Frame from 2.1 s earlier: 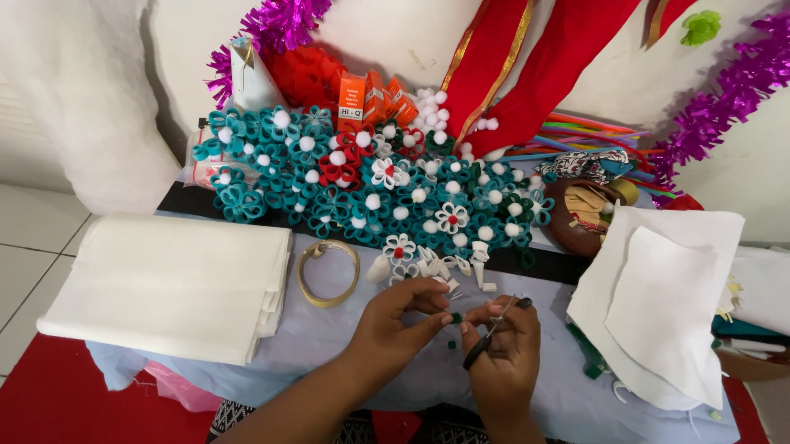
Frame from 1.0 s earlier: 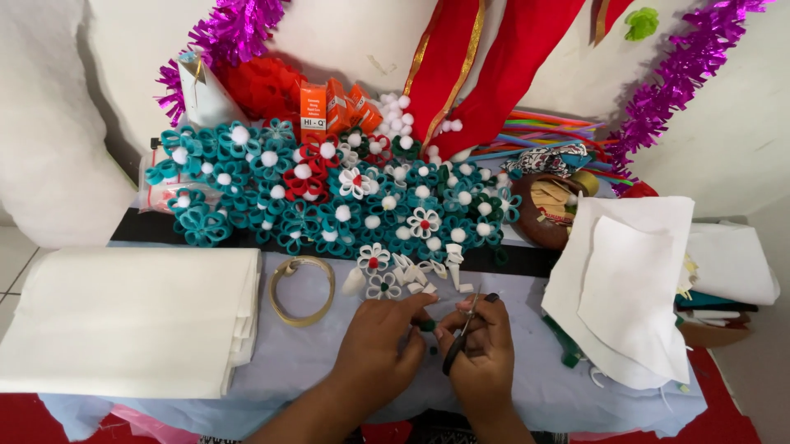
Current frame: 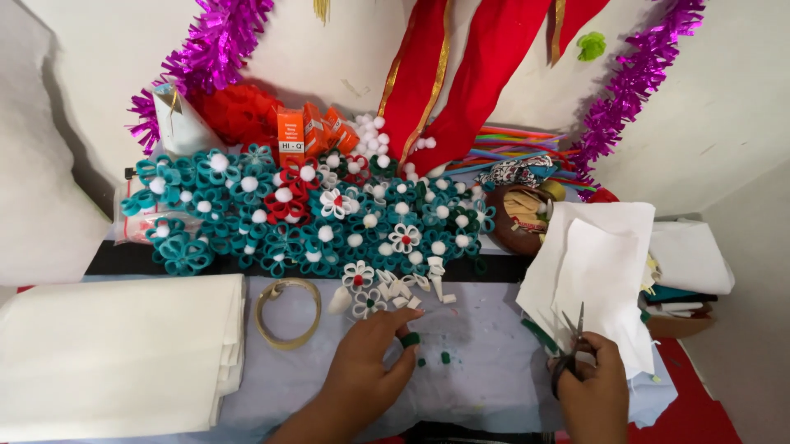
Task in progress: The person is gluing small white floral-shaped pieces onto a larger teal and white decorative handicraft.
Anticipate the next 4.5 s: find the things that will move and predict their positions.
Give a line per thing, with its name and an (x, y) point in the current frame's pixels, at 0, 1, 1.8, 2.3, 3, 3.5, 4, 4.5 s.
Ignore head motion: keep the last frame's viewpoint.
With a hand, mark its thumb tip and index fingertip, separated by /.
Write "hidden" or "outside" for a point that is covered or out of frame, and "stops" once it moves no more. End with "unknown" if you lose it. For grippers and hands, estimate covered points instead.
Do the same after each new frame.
black-handled scissors: (575, 348) (472, 342) (592, 338) (442, 319) (439, 323) (434, 325) (454, 320) (462, 319)
dark green felt strip: (409, 339) (417, 345) (417, 339) (409, 332) (411, 322) (413, 326) (417, 332) (420, 331)
left hand: (414, 354)/(420, 314) (410, 358)/(419, 309) (415, 353)/(428, 318) (413, 344)/(407, 299) (407, 335)/(402, 292) (412, 338)/(409, 295) stops
right hand: (552, 366)/(579, 340) (439, 358)/(466, 319) (584, 361)/(601, 328) (422, 337)/(441, 296) (421, 334)/(437, 311) (419, 335)/(433, 315) (433, 335)/(452, 301) (432, 337)/(454, 302)

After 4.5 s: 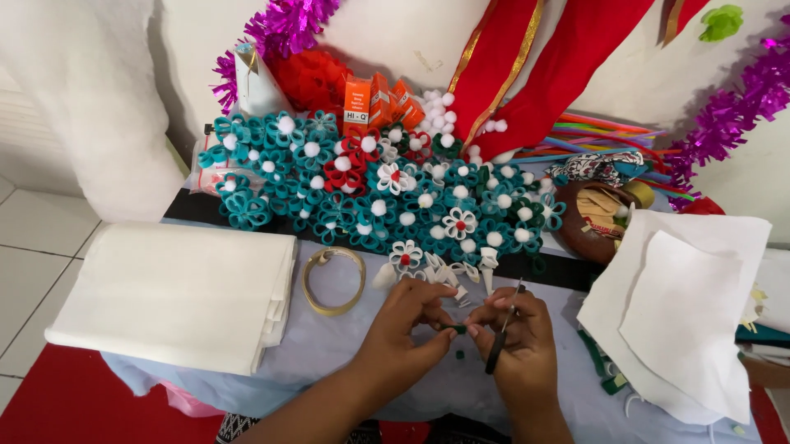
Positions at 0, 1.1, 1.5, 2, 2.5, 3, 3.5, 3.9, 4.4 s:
black-handled scissors: (507, 323) (500, 320) (497, 322) (492, 321) (511, 312) (548, 308) (522, 330) (574, 307) (495, 330)
left hand: (448, 337)/(453, 291) (453, 337)/(467, 305) (457, 341)/(467, 305) (453, 338)/(467, 302) (461, 354)/(474, 320) (454, 344)/(466, 311) (451, 335)/(457, 302) (452, 335)/(460, 300) (445, 325)/(447, 294)
right hand: (471, 337)/(501, 304) (466, 330)/(495, 298) (465, 333)/(494, 300) (466, 326)/(490, 302) (479, 318)/(514, 291) (512, 311)/(553, 292) (518, 357)/(514, 318) (554, 326)/(578, 291) (457, 340)/(482, 303)

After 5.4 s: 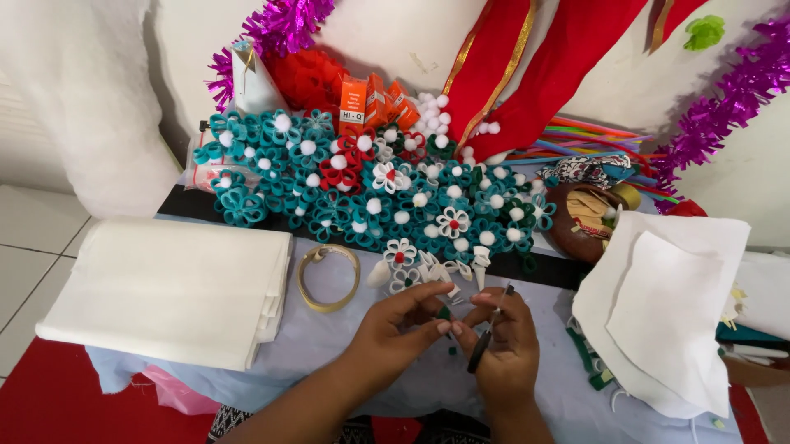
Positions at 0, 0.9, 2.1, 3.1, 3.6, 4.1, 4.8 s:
black-handled scissors: (491, 326) (471, 315) (555, 318) (544, 340) (533, 341) (535, 339) (547, 342)
dark green felt strip: (444, 317) (432, 343) (426, 333) (425, 339) (421, 369) (426, 372) (427, 366)
left hand: (442, 330)/(451, 288) (432, 333)/(452, 284) (426, 320)/(443, 281) (433, 314)/(447, 317) (425, 345)/(445, 359) (435, 352)/(452, 358) (439, 348)/(446, 349)
right hand: (453, 331)/(484, 297) (455, 328)/(467, 284) (509, 324)/(546, 301) (509, 361)/(562, 315) (512, 366)/(568, 300) (513, 361)/(569, 306) (526, 340)/(573, 313)

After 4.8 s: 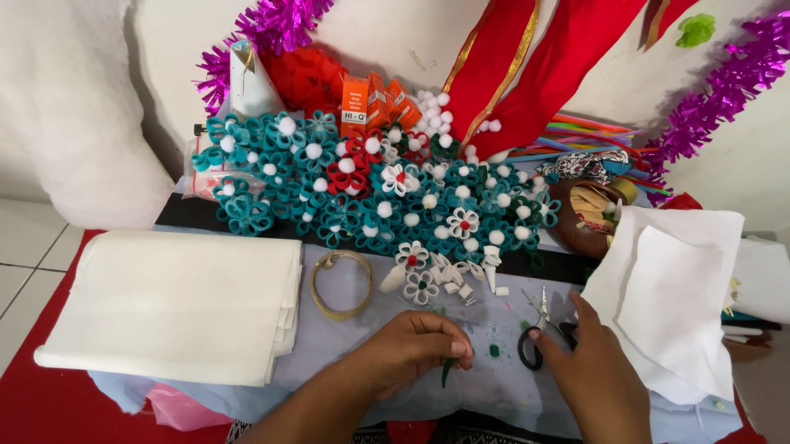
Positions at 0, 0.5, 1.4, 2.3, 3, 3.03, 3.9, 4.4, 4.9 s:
dark green felt strip: (447, 366) (462, 304) (486, 298) (483, 311) (484, 313) (483, 311) (473, 302) (469, 302) (476, 300)
left hand: (457, 347)/(465, 348) (436, 313)/(456, 282) (471, 312)/(475, 296) (466, 322)/(462, 286) (465, 319)/(463, 283) (464, 317)/(462, 282) (452, 310)/(448, 277) (455, 311)/(452, 278) (462, 319)/(464, 287)
right hand: (539, 334)/(580, 304) (492, 311)/(495, 299) (485, 312)/(492, 310) (477, 317)/(481, 306) (472, 318)/(491, 302) (472, 317)/(494, 300) (476, 311)/(492, 301) (479, 310)/(488, 304) (480, 308)/(488, 292)

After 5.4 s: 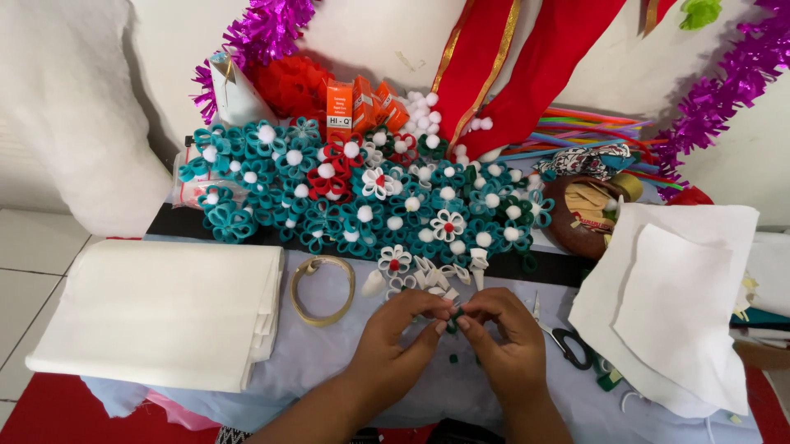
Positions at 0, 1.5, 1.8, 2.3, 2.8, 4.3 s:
dark green felt strip: (454, 317) (439, 299) (447, 308) (449, 313) (448, 309) (477, 290)
left hand: (440, 330)/(447, 306) (431, 313)/(421, 267) (436, 321)/(423, 269) (438, 323)/(429, 282) (434, 321)/(424, 277) (453, 366)/(460, 299)
right hand: (459, 324)/(464, 312) (438, 323)/(439, 318) (445, 322)/(453, 316) (448, 330)/(457, 324) (443, 327)/(451, 323) (478, 310)/(475, 302)

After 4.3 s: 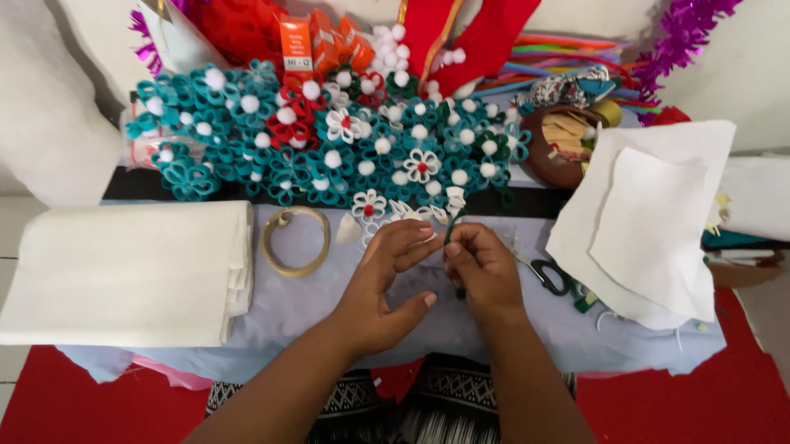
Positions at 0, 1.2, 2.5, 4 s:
left hand: (427, 303)/(430, 236) (418, 301)/(428, 230) (429, 300)/(443, 250) (453, 176)/(466, 134)
right hand: (453, 250)/(450, 243) (444, 247)/(445, 242) (445, 245)/(441, 233) (470, 182)/(479, 166)

